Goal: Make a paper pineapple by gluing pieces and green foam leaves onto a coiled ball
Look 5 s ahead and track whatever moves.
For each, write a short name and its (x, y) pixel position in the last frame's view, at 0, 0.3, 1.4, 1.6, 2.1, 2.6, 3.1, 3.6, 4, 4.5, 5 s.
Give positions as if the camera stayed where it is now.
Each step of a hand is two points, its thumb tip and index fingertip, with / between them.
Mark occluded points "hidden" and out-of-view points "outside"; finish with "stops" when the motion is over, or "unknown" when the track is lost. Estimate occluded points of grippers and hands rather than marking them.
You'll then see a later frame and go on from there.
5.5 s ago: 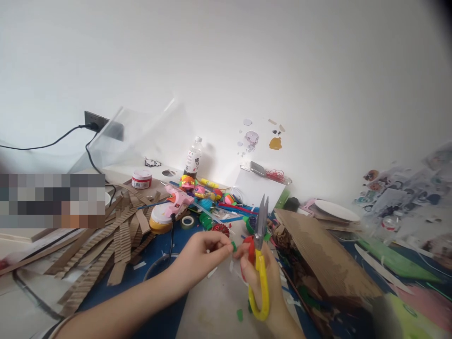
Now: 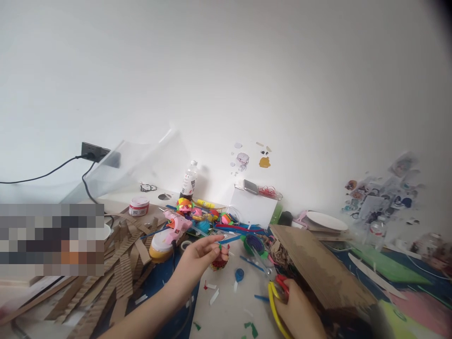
pink hot glue gun: (177, 224) (177, 224) (177, 224) (177, 226) (181, 215) (221, 220) (230, 237) stops
left hand: (227, 246)/(225, 238) (224, 248)/(222, 248) (176, 206)/(179, 207) (165, 202)/(166, 203) (163, 206)/(164, 207) (184, 210)/(186, 209) (193, 221)/(188, 204) (192, 224)/(190, 207) stops
right hand: (276, 292)/(279, 287) (279, 287)/(281, 283) (193, 246)/(194, 245) (175, 226)/(176, 238) (175, 233)/(180, 231) (208, 224)/(207, 221) (230, 233)/(221, 253) (230, 232)/(222, 255) (228, 232)/(222, 256) (229, 231)/(221, 251) (230, 232)/(221, 252)

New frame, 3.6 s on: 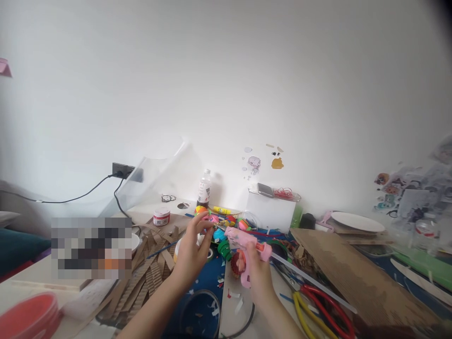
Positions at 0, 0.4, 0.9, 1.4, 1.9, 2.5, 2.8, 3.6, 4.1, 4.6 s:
small green foam leaf: (215, 226) (216, 226) (215, 226) (214, 227) (211, 226) (172, 209) (183, 211) (212, 229) (219, 233) (219, 235)
pink hot glue gun: (247, 245) (247, 244) (247, 245) (247, 245) (246, 244) (194, 259) (191, 264) (210, 277) stops
left hand: (210, 230)/(207, 214) (211, 231)/(208, 216) (211, 230)/(210, 216) (210, 229)/(207, 215) (206, 230)/(208, 225) (171, 212)/(155, 205) (183, 215)/(167, 206) (208, 232)/(190, 216) (215, 234)/(200, 215) (220, 233)/(208, 216)
right hand: (248, 237)/(243, 261) (247, 237)/(243, 262) (247, 236)/(241, 257) (248, 237)/(242, 258) (245, 238)/(242, 260) (210, 264)/(201, 257) (199, 279)/(198, 261) (217, 230)/(212, 232) (223, 231)/(220, 238) (222, 234)/(220, 237)

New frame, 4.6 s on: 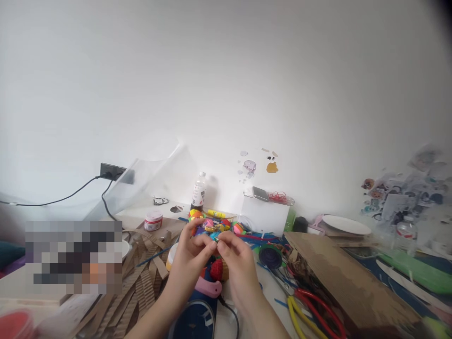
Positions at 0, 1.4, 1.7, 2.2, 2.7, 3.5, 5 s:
small green foam leaf: (216, 241) (238, 265) (240, 264) (255, 266) (257, 264) hidden hidden
red and yellow coiled paper ball: (219, 270) (225, 269) (228, 269) (239, 268) (248, 280) (253, 285) (250, 279)
left hand: (217, 240)/(205, 222) (212, 261)/(218, 254) (213, 267)/(226, 250) (228, 265)/(243, 251) (240, 271)/(248, 260) (247, 283)/(251, 260) (244, 277)/(255, 269)
right hand: (219, 241)/(217, 244) (243, 264)/(240, 270) (245, 262)/(242, 268) (259, 267)/(257, 270) (261, 264)/(259, 270) (259, 261)/(259, 267) (269, 256)/(266, 262)

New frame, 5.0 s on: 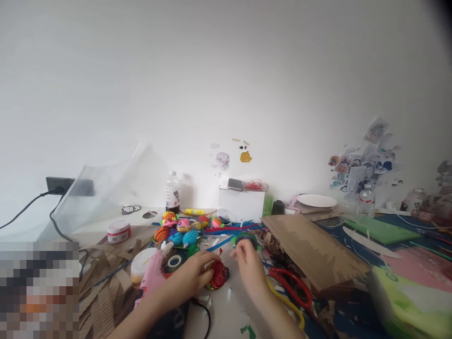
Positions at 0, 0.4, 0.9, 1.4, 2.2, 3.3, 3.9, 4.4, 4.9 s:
small green foam leaf: hidden hidden (222, 257) (222, 256) (222, 258) (222, 258) (215, 252) stops
red and yellow coiled paper ball: (217, 274) (209, 247) (211, 247) (211, 246) (211, 248) (212, 250) (209, 248) (210, 247) (213, 248)
left hand: (212, 273)/(225, 262) (205, 240)/(206, 238) (210, 244)/(206, 240) (208, 242)/(205, 240) (209, 244)/(207, 240) (213, 248)/(207, 244) (206, 242)/(203, 240) (203, 245)/(201, 239) (203, 243)/(206, 241)
right hand: (239, 246)/(237, 252) (232, 252)/(228, 257) (229, 258)/(225, 261) (227, 256)/(223, 263) (228, 256)/(224, 263) (229, 259)/(226, 262) (226, 259)/(228, 263) (235, 253)/(234, 259) (252, 243)/(249, 249)

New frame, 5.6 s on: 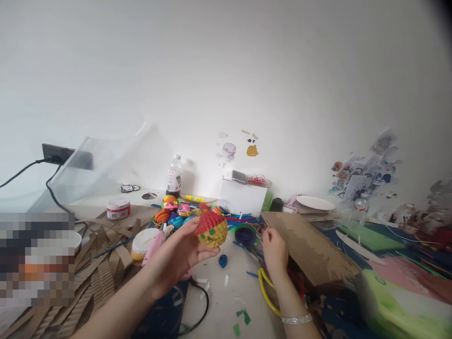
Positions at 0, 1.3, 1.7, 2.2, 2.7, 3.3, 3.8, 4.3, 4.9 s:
red and yellow coiled paper ball: (212, 230) (207, 225) (197, 213) (213, 225) (206, 222) (215, 229) (218, 233) (217, 233) (213, 231)
left hand: (203, 224)/(212, 221) (200, 225)/(199, 220) (189, 216)/(192, 210) (206, 225)/(203, 217) (199, 223)/(205, 220) (207, 228)/(208, 222) (212, 231)/(212, 223) (212, 229)/(213, 224) (207, 227)/(212, 221)
right hand: (268, 231)/(263, 239) (247, 230)/(245, 247) (235, 248)/(242, 258) (213, 245)/(214, 264) (249, 228)/(247, 243) (234, 236)/(231, 239) (230, 238)/(230, 242) (232, 237)/(229, 241) (252, 227)/(251, 232)

